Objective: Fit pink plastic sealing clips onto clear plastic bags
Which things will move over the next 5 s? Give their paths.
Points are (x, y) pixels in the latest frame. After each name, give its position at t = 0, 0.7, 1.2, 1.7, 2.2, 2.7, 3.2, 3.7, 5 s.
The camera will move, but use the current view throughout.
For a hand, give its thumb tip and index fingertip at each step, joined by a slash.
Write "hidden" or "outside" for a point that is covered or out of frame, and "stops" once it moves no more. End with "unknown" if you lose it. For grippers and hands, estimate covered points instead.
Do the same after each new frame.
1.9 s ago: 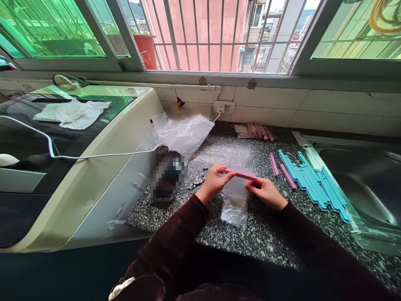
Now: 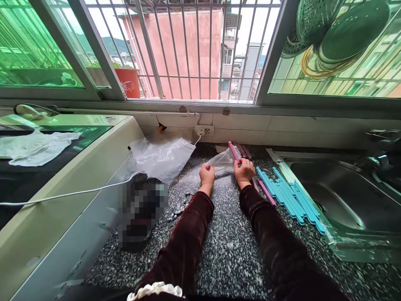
clear plastic bag: (222, 163) (227, 148) (224, 149) stops
clear plastic bag: hidden hidden hidden hidden hidden (171, 154) (172, 151) (204, 176) (225, 223)
left hand: (211, 166)/(211, 165) (216, 149)/(213, 142) (216, 154)/(210, 148) (174, 149)/(175, 150) (161, 155)/(161, 154) (164, 147)/(159, 148) (163, 142)/(166, 144) (195, 169)/(197, 174) (222, 220)/(220, 229)
right hand: (236, 161)/(237, 161) (239, 149)/(240, 152) (238, 149)/(241, 150) (196, 148)/(198, 147) (176, 150)/(177, 149) (176, 150)/(176, 149) (176, 149)/(177, 151) (214, 167)/(212, 167) (229, 203)/(231, 207)

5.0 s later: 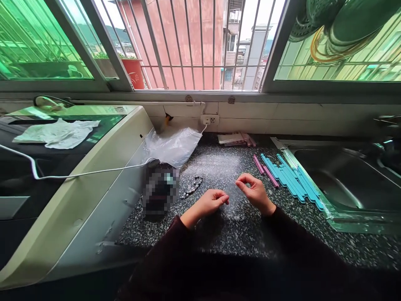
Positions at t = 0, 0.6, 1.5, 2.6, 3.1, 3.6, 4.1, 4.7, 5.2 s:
clear plastic bag: (233, 199) (225, 198) (223, 198) (220, 193) (220, 189) (221, 190) (222, 191) (224, 192) (225, 199)
pink sealing clip: (270, 176) (270, 176) (270, 176) (270, 176) (270, 175) (271, 174) (269, 167) (238, 178) (230, 187)
left hand: (230, 196)/(229, 204) (224, 184)/(222, 191) (222, 183)/(218, 189) (217, 180)/(215, 182) (216, 179)/(215, 182) (218, 181)/(218, 181) (218, 181)/(219, 183) (220, 183)/(221, 183) (224, 188)/(225, 190)
right hand: (237, 181)/(239, 186) (231, 186)/(233, 188) (229, 190)/(231, 193) (229, 189)/(230, 193) (275, 176)/(278, 181) (268, 178)/(277, 186) (274, 175)/(276, 178) (248, 187)/(249, 188) (240, 193)/(240, 195)

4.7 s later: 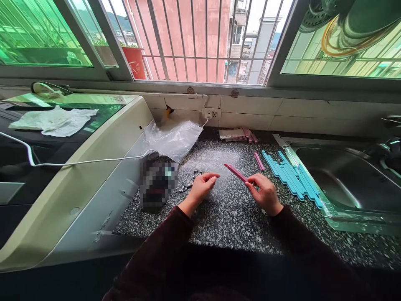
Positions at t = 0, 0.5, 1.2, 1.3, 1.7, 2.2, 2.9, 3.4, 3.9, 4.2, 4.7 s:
clear plastic bag: (222, 187) (224, 194) (223, 197) (222, 198) (222, 196) (220, 196) stops
pink sealing clip: (237, 174) (228, 182) (227, 186) (227, 186) stops
left hand: (218, 178)/(220, 178) (223, 183)/(223, 185) (224, 179)/(219, 188) (223, 178)/(219, 187) (223, 176)/(219, 186) (225, 178)/(219, 188) (221, 182)/(221, 183) (219, 176)/(219, 185) stops
right hand: (247, 182)/(247, 184) (239, 188)/(239, 191) (236, 191)/(237, 194) (236, 191)/(235, 190) (227, 188)/(229, 181) (228, 187)/(228, 186) (232, 186)/(231, 184) (231, 188)/(230, 187) (232, 186)/(230, 184) stops

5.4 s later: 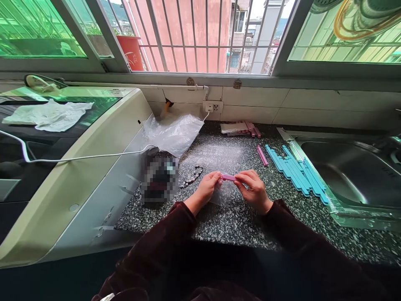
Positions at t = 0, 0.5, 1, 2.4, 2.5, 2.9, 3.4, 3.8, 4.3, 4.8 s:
clear plastic bag: (222, 193) (222, 193) (222, 191) (219, 186) (219, 186) (218, 185) stops
pink sealing clip: (229, 178) (229, 177) (230, 177) (235, 174) (234, 175) (238, 174) stops
left hand: (222, 172)/(221, 180) (223, 171)/(220, 180) (222, 169)/(219, 178) (216, 164)/(216, 173) (216, 165)/(216, 173) (214, 164)/(213, 172) (211, 162)/(210, 170) (211, 162)/(209, 169) stops
right hand: (236, 181)/(233, 179) (237, 180)/(234, 178) (240, 180)/(238, 177) (251, 174)/(251, 172) (251, 174)/(251, 172) (255, 174)/(254, 172) (257, 174)/(257, 170) (259, 175)/(259, 172) stops

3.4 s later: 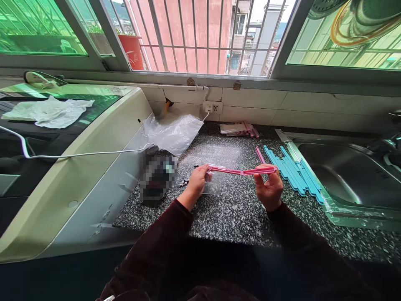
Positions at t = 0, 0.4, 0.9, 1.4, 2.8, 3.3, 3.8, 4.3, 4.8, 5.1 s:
clear plastic bag: (216, 182) (216, 182) (215, 182) (215, 182) (229, 179) (224, 187) (221, 188) (221, 186) stops
pink sealing clip: (240, 172) (241, 172) (240, 173) (239, 174) (250, 171) (243, 177) (240, 178) (239, 176) stops
left hand: (210, 161)/(209, 169) (210, 161)/(208, 168) (208, 159)/(205, 168) (208, 159)/(205, 168) (220, 174)/(219, 173) (225, 177)/(224, 178) (222, 173)/(219, 177) (220, 172)/(216, 175) (219, 171)/(216, 175) (222, 172)/(218, 177)
right hand: (255, 174)/(255, 170) (257, 175)/(257, 171) (257, 177)/(257, 174) (255, 177)/(256, 174) (248, 172)/(250, 170) (240, 178)/(241, 176) (237, 181)/(238, 179) (240, 179)/(241, 175) (247, 178)/(246, 176) (245, 178)/(245, 177)

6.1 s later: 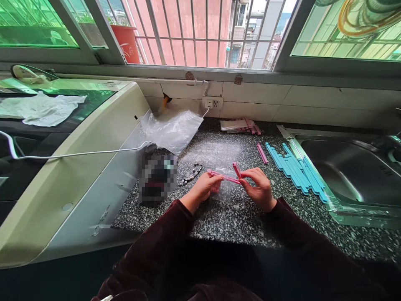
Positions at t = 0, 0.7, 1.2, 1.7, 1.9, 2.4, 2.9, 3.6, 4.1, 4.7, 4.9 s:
right hand: (240, 178)/(239, 176) (239, 179)/(237, 178) (237, 180)/(236, 179) (235, 181)/(233, 180) (233, 182)/(232, 181) (233, 182)/(232, 183) (232, 183)/(231, 184) (233, 182)/(235, 173) (236, 181)/(237, 182) stops

